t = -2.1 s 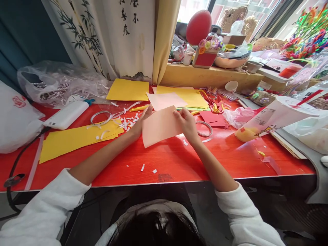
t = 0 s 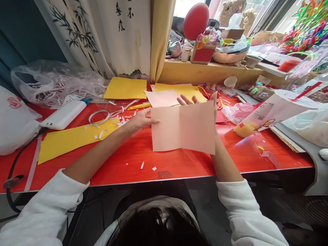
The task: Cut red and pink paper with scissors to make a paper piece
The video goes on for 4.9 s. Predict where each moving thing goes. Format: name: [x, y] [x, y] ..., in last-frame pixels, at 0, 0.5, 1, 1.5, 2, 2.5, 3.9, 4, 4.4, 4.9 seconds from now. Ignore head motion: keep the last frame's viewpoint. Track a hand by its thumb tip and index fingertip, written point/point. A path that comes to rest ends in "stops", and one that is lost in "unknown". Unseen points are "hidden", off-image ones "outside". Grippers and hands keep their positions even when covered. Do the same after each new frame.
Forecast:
creased pink paper sheet: [182, 127] [169, 160] [163, 155] [163, 152] [161, 149] [159, 149] [163, 157] [163, 155] [164, 154] [164, 149]
small red paper square: [155, 116] [157, 116] [150, 109] [160, 124] [161, 121] [160, 120] [159, 129] [159, 127] [158, 126] [157, 124]
left hand: [161, 119]/[163, 111] [158, 122]/[157, 122] [146, 103]/[145, 105] [157, 117]/[155, 117] [158, 114]/[157, 113] [155, 112]/[156, 112] [156, 126]/[152, 128] [155, 125]/[152, 127] [156, 125]/[151, 126] [156, 122]/[153, 124]

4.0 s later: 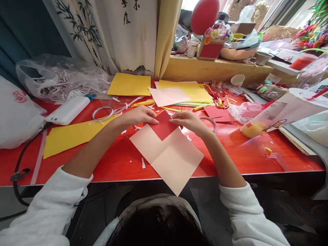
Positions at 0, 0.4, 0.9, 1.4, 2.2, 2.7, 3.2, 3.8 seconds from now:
creased pink paper sheet: [167, 154] [168, 152] [168, 148] [169, 146] [169, 140] [173, 135] [166, 141] [163, 141]
small red paper square: [163, 125] [163, 124] [162, 121] [163, 120] [167, 114] [161, 115] [171, 117] [168, 117]
left hand: [160, 123]/[157, 125] [161, 122]/[156, 123] [161, 120]/[157, 122] [162, 119]/[159, 121] [157, 113]/[155, 111] [154, 113]/[154, 109] [165, 112]/[165, 104] [166, 109]/[165, 112]
right hand: [170, 121]/[171, 124] [173, 120]/[172, 122] [174, 122]/[174, 124] [175, 121]/[176, 123] [174, 115]/[178, 121] [182, 106]/[181, 113] [174, 111]/[176, 112] [176, 111]/[177, 116]

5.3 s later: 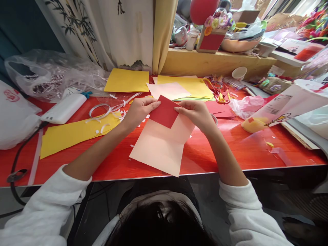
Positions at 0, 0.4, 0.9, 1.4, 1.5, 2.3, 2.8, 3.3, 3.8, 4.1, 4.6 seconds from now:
creased pink paper sheet: [163, 139] [163, 139] [162, 139] [161, 140] [161, 139] [154, 139] [140, 142] [139, 144] [138, 138] [149, 117] [150, 120]
small red paper square: [165, 111] [165, 111] [165, 111] [164, 112] [164, 112] [162, 111] [153, 117] [152, 117] [151, 110] [148, 85] [151, 89]
black-handled scissors: hidden hidden hidden hidden hidden hidden [175, 113] [175, 117] [175, 116] [179, 123] [185, 120]
left hand: [163, 101]/[165, 105] [163, 102]/[165, 105] [162, 102]/[164, 106] [163, 102]/[163, 107] [163, 102]/[163, 106] [158, 115]/[157, 115] [148, 119]/[143, 120] [148, 119]/[140, 119] [145, 113]/[142, 113] [144, 92]/[145, 90] [146, 96]/[148, 93]
right hand: [176, 107]/[174, 110] [176, 107]/[174, 110] [177, 107]/[174, 110] [177, 107]/[174, 110] [177, 107]/[174, 110] [176, 106]/[172, 110] [181, 113]/[179, 112] [180, 119]/[180, 114] [174, 124]/[176, 118] [180, 125]/[181, 123] [184, 119]/[182, 119]

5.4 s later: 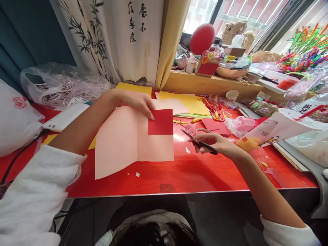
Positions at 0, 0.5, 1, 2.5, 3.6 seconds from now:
creased pink paper sheet: [136, 138] [138, 149] [142, 147] [146, 149] [147, 152]
small red paper square: [160, 122] [165, 135] [167, 135] [172, 137] [172, 138]
black-handled scissors: [198, 142] [191, 123] [192, 125] [194, 128] [191, 128]
left hand: [154, 121]/[154, 122] [160, 131]/[154, 132] unknown
right hand: [198, 151]/[189, 141] [179, 130]/[184, 122] [179, 131]/[185, 124] [179, 132]/[184, 124] [178, 133]/[182, 125]

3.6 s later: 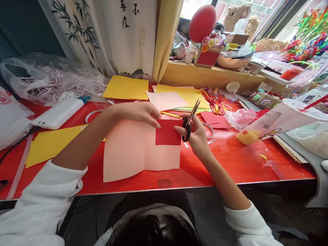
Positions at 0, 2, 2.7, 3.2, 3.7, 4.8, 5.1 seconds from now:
creased pink paper sheet: [142, 147] [142, 140] [149, 150] [151, 150] [152, 149] [151, 146] [151, 146]
small red paper square: [169, 132] [164, 125] [165, 125] [166, 126] [167, 125] [168, 121] [168, 121]
black-handled scissors: [190, 121] [197, 145] [187, 122] [188, 122] [194, 120] [199, 122] [199, 123]
left hand: [159, 127]/[151, 125] [155, 121]/[145, 119] [157, 125]/[151, 127] [157, 126]/[150, 128] [158, 125]/[152, 128] [160, 123]/[151, 126] [159, 123]/[149, 126]
right hand: [175, 127]/[179, 118] [198, 157]/[189, 145] [173, 130]/[178, 121] [174, 129]/[177, 115] [180, 126]/[183, 112] [183, 128]/[187, 114] [183, 128]/[186, 114]

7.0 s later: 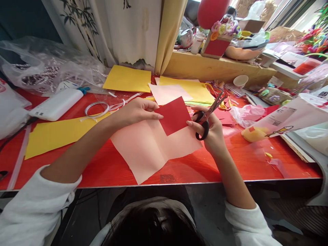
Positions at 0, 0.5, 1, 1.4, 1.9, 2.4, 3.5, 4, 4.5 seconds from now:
creased pink paper sheet: [154, 141] [154, 141] [154, 141] [147, 142] [136, 144] [135, 144] stops
small red paper square: [174, 115] [174, 116] [174, 116] [169, 117] [161, 122] [161, 125] [162, 127] stops
black-handled scissors: [207, 117] [207, 117] [207, 117] [211, 126] [202, 144] [201, 142] [194, 141] stops
left hand: [165, 117]/[154, 121] [164, 117]/[155, 120] [164, 118]/[154, 121] [158, 115]/[146, 116] [151, 119]/[148, 120] [152, 121]/[145, 120] [152, 123]/[145, 122] stops
right hand: [188, 122]/[191, 109] [188, 122]/[192, 109] [188, 122]/[191, 109] [202, 135]/[192, 121] [203, 162]/[188, 147] [204, 158]/[192, 147] [195, 154]/[193, 144] [194, 157]/[193, 148] [193, 156]/[195, 149]

